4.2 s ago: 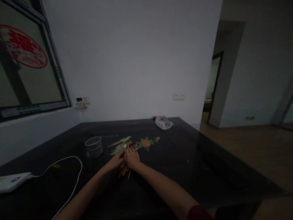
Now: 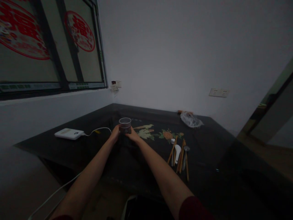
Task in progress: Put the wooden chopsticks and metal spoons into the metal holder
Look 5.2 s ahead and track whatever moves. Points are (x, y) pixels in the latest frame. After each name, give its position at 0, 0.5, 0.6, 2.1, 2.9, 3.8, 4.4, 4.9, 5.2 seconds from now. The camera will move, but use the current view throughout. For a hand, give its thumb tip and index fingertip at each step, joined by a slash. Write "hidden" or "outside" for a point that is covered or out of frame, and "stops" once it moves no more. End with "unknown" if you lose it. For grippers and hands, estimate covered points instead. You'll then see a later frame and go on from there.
metal utensil holder: (125, 126) (130, 126) (136, 127) (163, 141) stops
left hand: (122, 126)/(125, 126) (125, 128)/(127, 126) (131, 129)/(133, 126) (165, 149)/(161, 137) stops
right hand: (125, 135)/(127, 126) (130, 137)/(132, 125) (136, 138)/(138, 126) (169, 151)/(167, 141) stops

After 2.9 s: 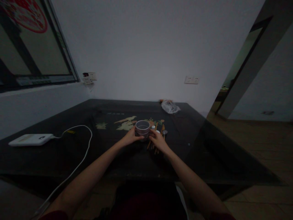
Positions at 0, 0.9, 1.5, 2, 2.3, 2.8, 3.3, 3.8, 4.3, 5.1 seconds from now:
left hand: (144, 137)/(142, 125) (143, 138)/(142, 125) (143, 137)/(142, 124) (143, 137)/(142, 126) (143, 137)/(141, 125) (141, 131)/(139, 120) (136, 125)/(138, 123) (159, 145)/(159, 145) (159, 150)/(162, 149) (160, 152)/(161, 145)
right hand: (149, 137)/(147, 129) (149, 137)/(147, 129) (148, 137)/(146, 129) (148, 138)/(146, 129) (148, 137)/(146, 128) (148, 137)/(147, 128) (153, 132)/(151, 127) (161, 128)/(158, 126) (162, 126)/(160, 126) (155, 123)/(158, 122)

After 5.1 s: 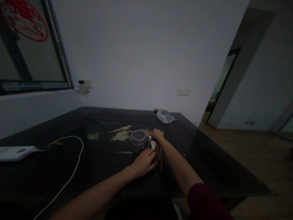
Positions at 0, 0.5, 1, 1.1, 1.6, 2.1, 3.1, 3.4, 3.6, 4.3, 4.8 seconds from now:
light wooden chopsticks: hidden hidden (152, 140) (152, 139) (154, 133) (152, 137) (148, 145) (148, 145) (148, 145) (148, 146) (147, 148)
left hand: (157, 164)/(158, 156) (157, 165)/(158, 156) (157, 166)/(158, 157) (157, 166)/(158, 157) (155, 154)/(158, 152) (147, 148)/(148, 145) (148, 152)/(148, 154) (149, 152)/(149, 154) (149, 152)/(149, 156) (129, 131)/(129, 127) (141, 150)/(136, 137)
right hand: (151, 133)/(154, 132) (152, 134)/(154, 133) (153, 130)/(154, 131) (152, 129)/(154, 131) (155, 122)/(154, 125) (152, 127)/(150, 130) (148, 141)/(146, 138) (147, 141)/(146, 139) stops

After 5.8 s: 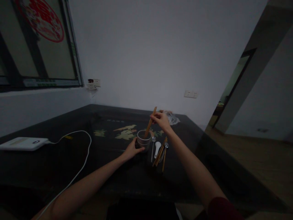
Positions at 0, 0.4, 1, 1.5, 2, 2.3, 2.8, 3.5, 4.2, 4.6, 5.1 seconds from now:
metal utensil holder: (144, 141) (144, 141) (144, 140) (144, 141) (144, 141) (144, 141) (146, 140) (157, 144) stops
light wooden chopsticks: (150, 123) (146, 126) (145, 126) (144, 126) (145, 126) (145, 126) (152, 127) stops
brown wooden chopsticks: hidden hidden hidden hidden hidden hidden (159, 154) (159, 154) (162, 151) stops
left hand: (145, 148)/(142, 138) (144, 148)/(141, 137) (144, 148)/(141, 137) (144, 148)/(142, 137) (145, 148)/(141, 138) (144, 148)/(142, 138) (145, 148)/(141, 137) (140, 143)/(139, 132) (162, 153)/(160, 151) (161, 154)/(159, 152) (161, 153)/(157, 153)
right hand: (149, 116)/(150, 117) (144, 121)/(146, 123) (143, 121)/(144, 122) (143, 121)/(144, 123) (144, 123)/(143, 121) (147, 122)/(147, 121) (169, 137)/(168, 140) (171, 143)/(169, 145) (168, 149)/(164, 147) stops

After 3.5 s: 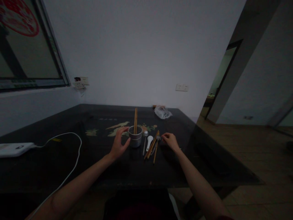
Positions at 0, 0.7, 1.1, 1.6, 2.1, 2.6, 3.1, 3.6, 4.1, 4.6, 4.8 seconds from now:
brown wooden chopsticks: (151, 148) (154, 145) (154, 144) (155, 143) (155, 143) (156, 137) (159, 133) (150, 132) (143, 138) stops
left hand: (130, 138)/(129, 128) (153, 146)/(152, 145) (153, 147)/(151, 145) (152, 146)/(149, 147) (152, 148)/(149, 148) (152, 144)/(151, 145) (155, 144)/(154, 146) (147, 130)/(147, 128) (143, 131)/(143, 130) stops
right hand: (162, 136)/(161, 138) (160, 142)/(156, 140) (161, 142)/(156, 141) (160, 142)/(156, 141) (161, 141)/(156, 141) (158, 137)/(157, 138) (158, 134)/(157, 134) (148, 135)/(148, 137) (142, 140)/(142, 140) (142, 142)/(142, 145) (141, 143)/(141, 144)

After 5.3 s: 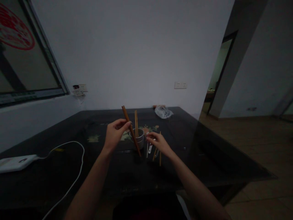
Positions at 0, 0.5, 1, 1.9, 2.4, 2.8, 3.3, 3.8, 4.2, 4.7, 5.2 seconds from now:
brown wooden chopsticks: (131, 131) (126, 115) (132, 121) (132, 122) (134, 123) (133, 124) (134, 124) (134, 124) (134, 124) (133, 115) (133, 115)
left hand: (131, 123)/(130, 123) (126, 108)/(124, 108) (134, 115)/(133, 116) (133, 116)/(132, 118) (135, 120)/(134, 121) (136, 121)/(133, 122) (136, 122)/(133, 122) (136, 123)/(133, 123) (134, 119)/(132, 119) (140, 123)/(140, 125) (158, 150)/(156, 151)
right hand: (146, 138)/(145, 137) (140, 145)/(141, 130) (135, 146)/(137, 130) (135, 145)/(138, 131) (135, 145)/(138, 130) (135, 145)/(139, 130) (135, 145)/(138, 131) (135, 145)/(139, 131) (136, 145)/(138, 131) (137, 146)/(140, 130) (160, 133)/(160, 135)

